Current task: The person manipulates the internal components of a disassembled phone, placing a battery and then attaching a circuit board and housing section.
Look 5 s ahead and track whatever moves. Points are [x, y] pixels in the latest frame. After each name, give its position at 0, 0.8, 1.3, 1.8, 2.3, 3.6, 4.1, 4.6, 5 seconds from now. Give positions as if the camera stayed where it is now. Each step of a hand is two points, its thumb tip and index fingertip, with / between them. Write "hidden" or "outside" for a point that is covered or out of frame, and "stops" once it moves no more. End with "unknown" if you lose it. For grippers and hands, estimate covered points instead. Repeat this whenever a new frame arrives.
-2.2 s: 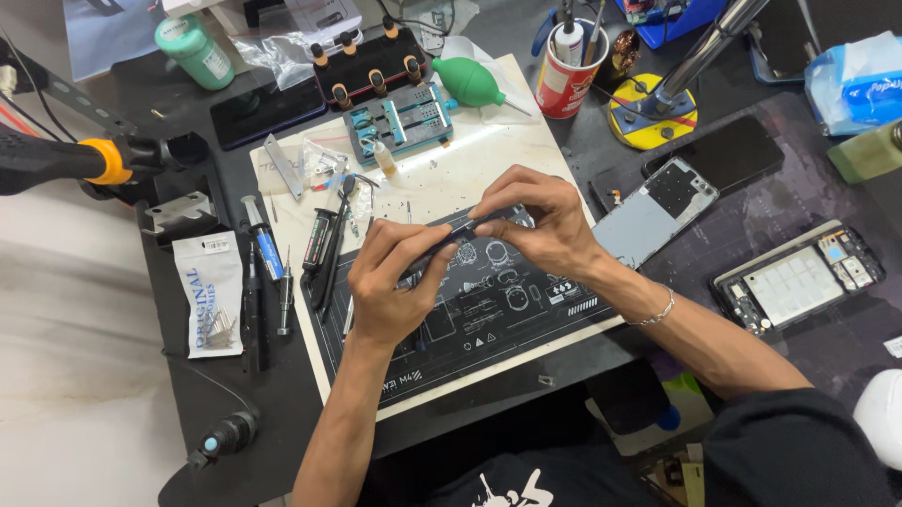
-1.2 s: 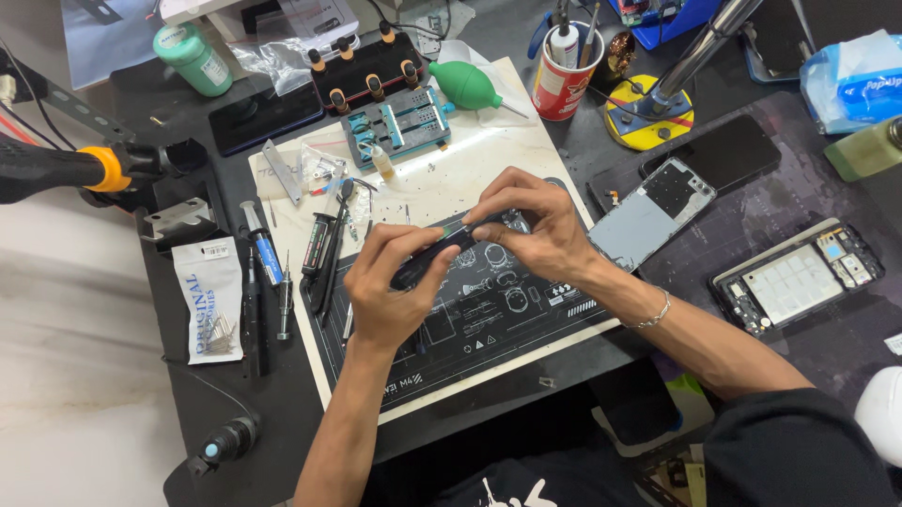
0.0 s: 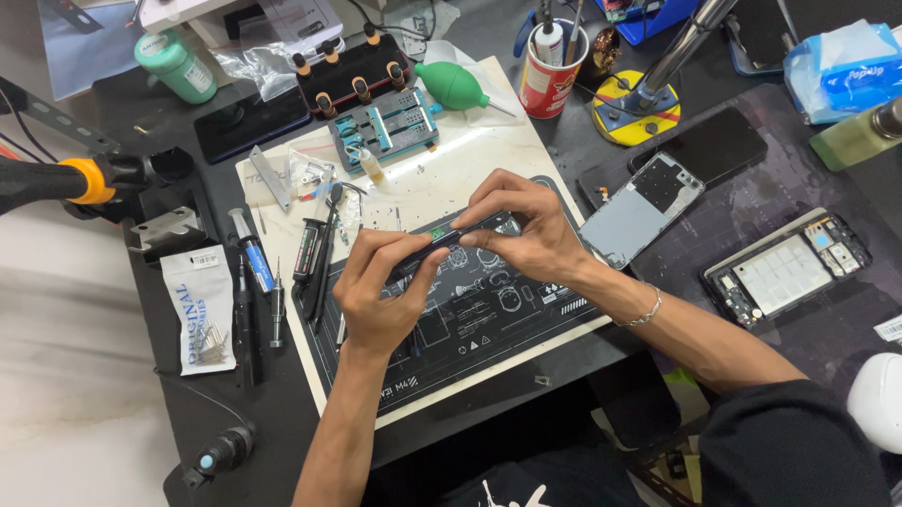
left hand: [446, 254]/[425, 241] [437, 249]/[423, 231] [436, 248]/[423, 232] [435, 249]/[430, 230] [433, 249]/[414, 232] [425, 246]/[410, 238] [435, 248]/[414, 232] [427, 247]/[409, 243] [441, 254]/[419, 245]
right hand: [463, 247]/[462, 229] [468, 236]/[466, 217] [467, 234]/[464, 215] [465, 235]/[464, 211] [465, 236]/[473, 216] [475, 232]/[446, 232] [466, 240]/[454, 222] [466, 243]/[456, 216] [462, 246]/[451, 226]

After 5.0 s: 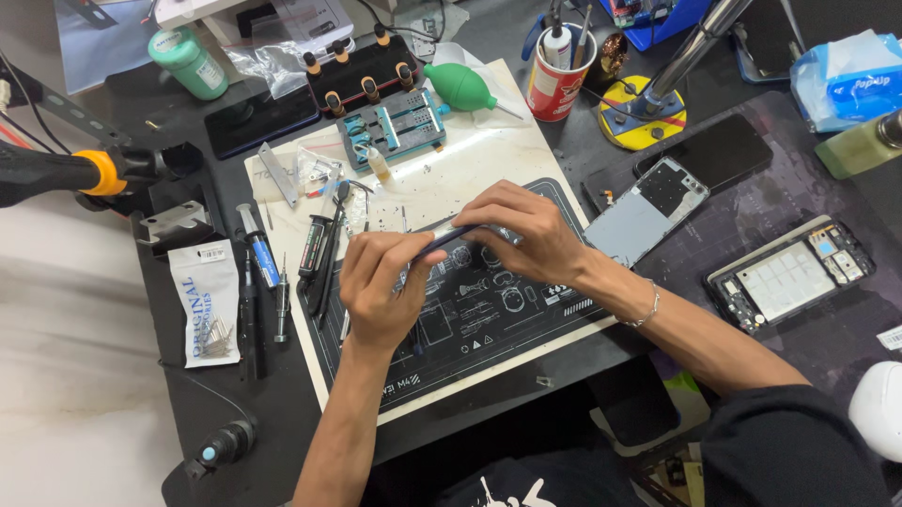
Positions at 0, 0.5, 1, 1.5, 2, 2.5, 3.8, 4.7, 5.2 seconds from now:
dark smartphone with exposed battery: [448, 238] [434, 232] [430, 244] [428, 241] [429, 241] [436, 236] [443, 227] stops
left hand: [448, 248]/[427, 239] [411, 236]/[399, 236] [429, 245]/[419, 238] [430, 247]/[406, 229] [423, 243]/[409, 235] [417, 239]/[411, 220] [424, 239]/[415, 226] [435, 244]/[420, 228] [435, 246]/[423, 230]
right hand: [468, 242]/[458, 221] [472, 230]/[468, 207] [465, 246]/[455, 218] [467, 240]/[463, 220] [463, 253]/[455, 227] [463, 243]/[450, 220] [470, 239]/[467, 209] [477, 226]/[474, 204] [477, 226]/[477, 205]

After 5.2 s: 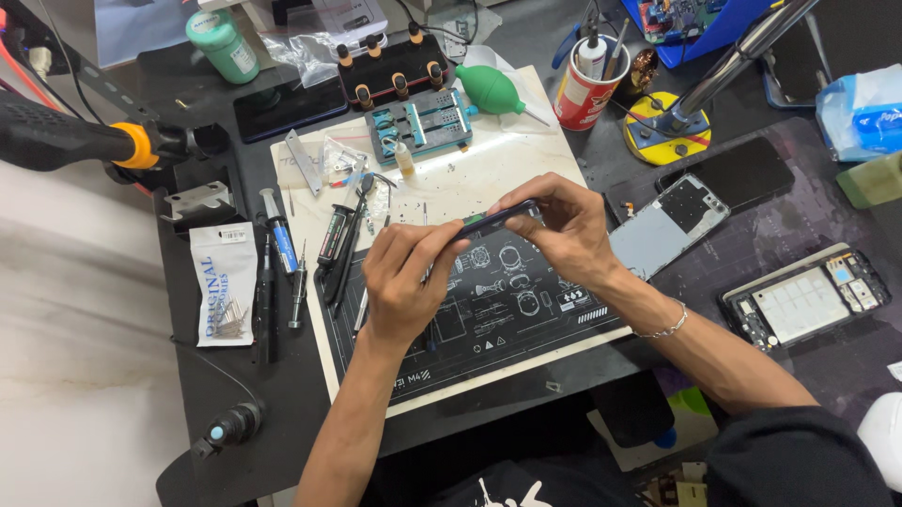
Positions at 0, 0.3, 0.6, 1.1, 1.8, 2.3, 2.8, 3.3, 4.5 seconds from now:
dark smartphone with exposed battery: [476, 227] [483, 219] [483, 219] [490, 209] [467, 222] [469, 248] [490, 250] [501, 271] [538, 237]
left hand: [466, 242]/[456, 225] [457, 234]/[444, 220] [455, 235]/[443, 221] [441, 229]/[428, 219] [408, 216]/[400, 209] [440, 226]/[431, 202] [447, 229]/[435, 216] [444, 213]/[453, 204] [537, 281]/[536, 214]
right hand: [507, 225]/[509, 204] [518, 211]/[523, 191] [518, 215]/[524, 191] [533, 198]/[538, 178] [527, 226]/[504, 206] [481, 271]/[462, 240] [499, 268]/[479, 245] [517, 271]/[453, 261] [561, 225]/[520, 230]

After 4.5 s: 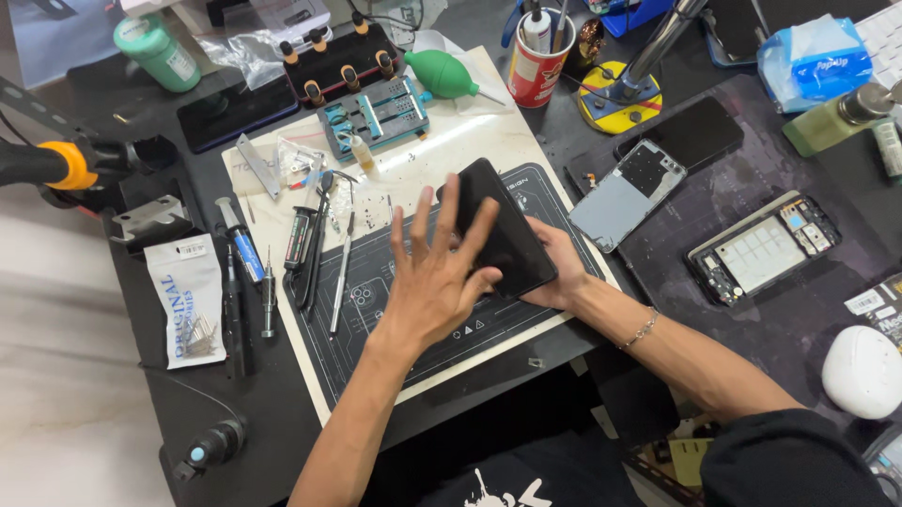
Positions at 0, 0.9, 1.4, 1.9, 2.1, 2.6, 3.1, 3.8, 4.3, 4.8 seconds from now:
left hand: [503, 273]/[493, 207] [523, 302]/[535, 272] [511, 276]/[514, 223] [518, 293]/[533, 248] [509, 279]/[513, 222] [523, 293]/[536, 251] [535, 308]/[554, 283] [533, 309]/[548, 285] [531, 308]/[548, 284] [491, 256]/[483, 249]
right hand: [521, 215]/[481, 224] [525, 214]/[480, 221] [519, 213]/[476, 220] [522, 211]/[478, 225] [522, 212]/[478, 223] [520, 206]/[477, 211] [522, 203]/[479, 213] [526, 208]/[481, 216] [523, 212]/[479, 222] [511, 222]/[472, 205]

